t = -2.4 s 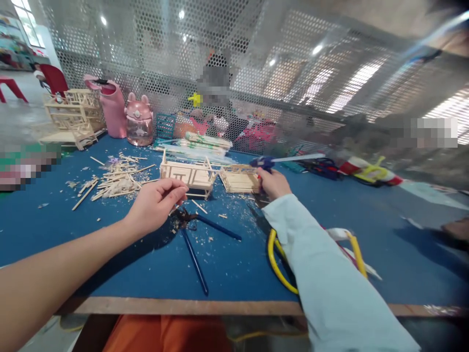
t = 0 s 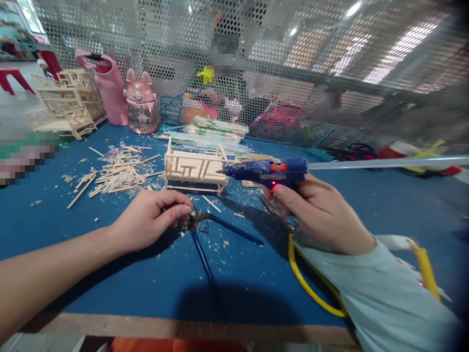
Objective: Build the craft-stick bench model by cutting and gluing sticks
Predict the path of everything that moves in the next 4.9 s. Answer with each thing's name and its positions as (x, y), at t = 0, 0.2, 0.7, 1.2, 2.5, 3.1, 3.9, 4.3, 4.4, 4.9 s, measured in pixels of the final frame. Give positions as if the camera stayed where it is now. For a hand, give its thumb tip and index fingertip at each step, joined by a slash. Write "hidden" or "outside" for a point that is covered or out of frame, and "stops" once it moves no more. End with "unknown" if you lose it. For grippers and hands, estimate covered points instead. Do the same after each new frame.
tiny wooden stick piece: hidden hidden hidden hidden (212, 186) (214, 172) (211, 171) stops
tiny wooden stick piece: (240, 215) (240, 215) (240, 215) (240, 215) (240, 215) (240, 215) (240, 215) (240, 215) (237, 214) (235, 190)
left hand: (190, 207)/(190, 214) (189, 207)/(190, 213) (191, 207)/(192, 213) (189, 208)/(191, 214) (219, 188)/(201, 187) (207, 195)/(193, 213) (211, 201)/(195, 219) stops
right hand: (270, 184)/(282, 208) (275, 184)/(287, 207) (271, 185)/(272, 197) (270, 186)/(280, 205) (217, 189)/(214, 191) (216, 170)/(212, 175) (214, 172)/(211, 173) (244, 199)/(239, 203) (241, 209)/(236, 213) (240, 196)/(230, 197)

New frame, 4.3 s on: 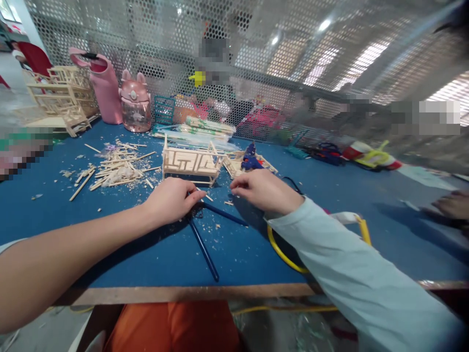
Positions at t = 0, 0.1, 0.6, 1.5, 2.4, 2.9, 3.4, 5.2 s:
blue hot glue gun: (254, 161) (254, 161) (254, 161) (254, 161) (254, 161) (254, 161) (254, 161) (280, 150)
tiny wooden stick piece: (229, 202) (228, 203) (227, 181) (216, 163) (212, 163) (212, 165) (213, 164) hidden
right hand: (234, 190)/(230, 194) (232, 199)/(228, 202) (231, 186)/(222, 188) (220, 164)/(214, 165) (215, 164)/(210, 164) (217, 167)/(211, 164) (223, 173)/(211, 163) (268, 145)/(268, 139)

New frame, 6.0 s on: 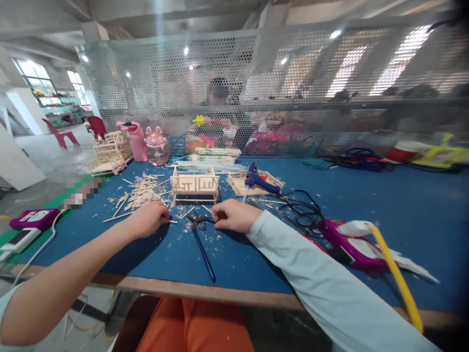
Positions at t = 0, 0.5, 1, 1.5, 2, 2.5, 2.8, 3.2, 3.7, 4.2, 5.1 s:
short wooden stick: (172, 221) (203, 206) (214, 185) (205, 203) (213, 178) (212, 180) stops
left hand: (166, 218)/(166, 223) (192, 207)/(197, 211) (183, 179)/(185, 170) (202, 204)/(202, 208) (190, 179)/(200, 159) (200, 181)/(208, 164) (201, 180)/(208, 166) (201, 180)/(208, 166) (174, 176)/(176, 166) (183, 190)/(188, 179) (182, 190)/(186, 179)
right hand: (215, 227)/(218, 226) (207, 207)/(206, 208) (220, 186)/(216, 187) (210, 200)/(209, 204) (219, 180)/(216, 181) stops

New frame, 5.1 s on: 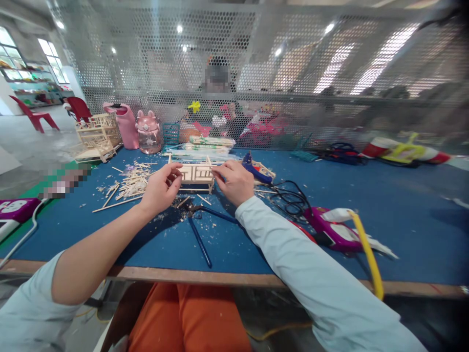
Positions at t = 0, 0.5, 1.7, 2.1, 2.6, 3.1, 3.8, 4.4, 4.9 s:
blue-handled cutting pliers: (196, 214) (196, 214) (196, 214) (196, 214) (196, 214) (196, 214) (196, 214) (195, 213) (207, 172)
short wooden stick: (207, 170) (207, 170) (209, 171) (210, 169) (208, 171) (208, 169) (199, 178) (180, 174) (198, 190)
left hand: (178, 179)/(183, 168) (179, 179)/(183, 169) (162, 179)/(165, 169) (166, 180)/(168, 173) (164, 183)/(168, 172) (157, 180)/(160, 164) (191, 185)/(196, 177) (180, 173)/(183, 180) (198, 190)/(202, 199)
right hand: (213, 172)/(211, 172) (214, 172)/(210, 172) (215, 171)/(211, 171) (215, 172)/(212, 171) (215, 172)/(211, 171) (214, 172)/(211, 170) (206, 181)/(202, 180) (214, 217)/(218, 216) (226, 180)/(229, 180)

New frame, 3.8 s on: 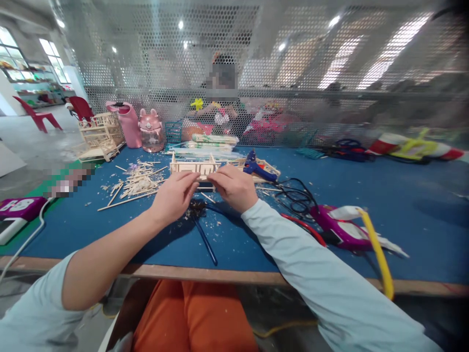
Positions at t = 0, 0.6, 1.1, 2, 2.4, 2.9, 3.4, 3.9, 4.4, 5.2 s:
blue-handled cutting pliers: (201, 213) (199, 212) (212, 170) (212, 183) (212, 186) (208, 192) (204, 190) (213, 189) (203, 227) (203, 227)
scissors with yellow and red handles: (299, 224) (299, 224) (299, 224) (299, 224) (299, 224) (299, 224) (299, 224) (299, 224) (299, 224) (259, 215)
short wooden stick: (203, 177) (185, 173) (203, 189) (196, 177) (197, 181) (199, 184) (194, 183) (171, 161) (190, 175) (215, 188)
left hand: (196, 184)/(200, 175) (184, 172)/(187, 179) (203, 189)/(207, 197) (199, 178)/(201, 182) (198, 183)/(198, 196) (199, 184)/(196, 202) (194, 179)/(186, 200) (179, 166)/(180, 188) (191, 182)/(196, 173) (218, 192)/(216, 198)
right hand: (210, 179)/(206, 179) (218, 215)/(223, 214) (231, 178)/(234, 178) (232, 204)/(211, 175) (230, 203)/(209, 179) (223, 208)/(205, 184) (219, 203)/(212, 178) (228, 207)/(209, 188) (212, 211)/(211, 200) unknown

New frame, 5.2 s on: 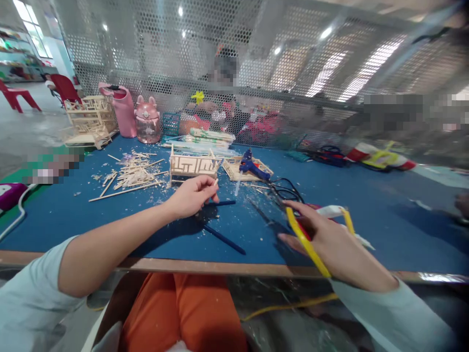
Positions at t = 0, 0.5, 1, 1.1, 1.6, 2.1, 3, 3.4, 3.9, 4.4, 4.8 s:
scissors with yellow and red handles: (262, 212) (238, 205) (237, 204) (238, 205) (240, 203) (238, 203) (250, 183) (237, 191) (234, 196) stops
short wooden stick: (216, 183) (214, 193) (215, 194) (215, 195) (216, 194) (217, 196) (223, 197) (215, 187) (214, 189) stops
left hand: (219, 187)/(217, 192) (220, 196)/(221, 195) (223, 199)/(218, 203) (224, 198)/(218, 204) (223, 199)/(219, 204) (225, 202)/(216, 208) (224, 200)/(221, 198) (214, 192)/(221, 193) (215, 188)/(220, 192) (217, 190)/(219, 200) (221, 191)/(220, 203)

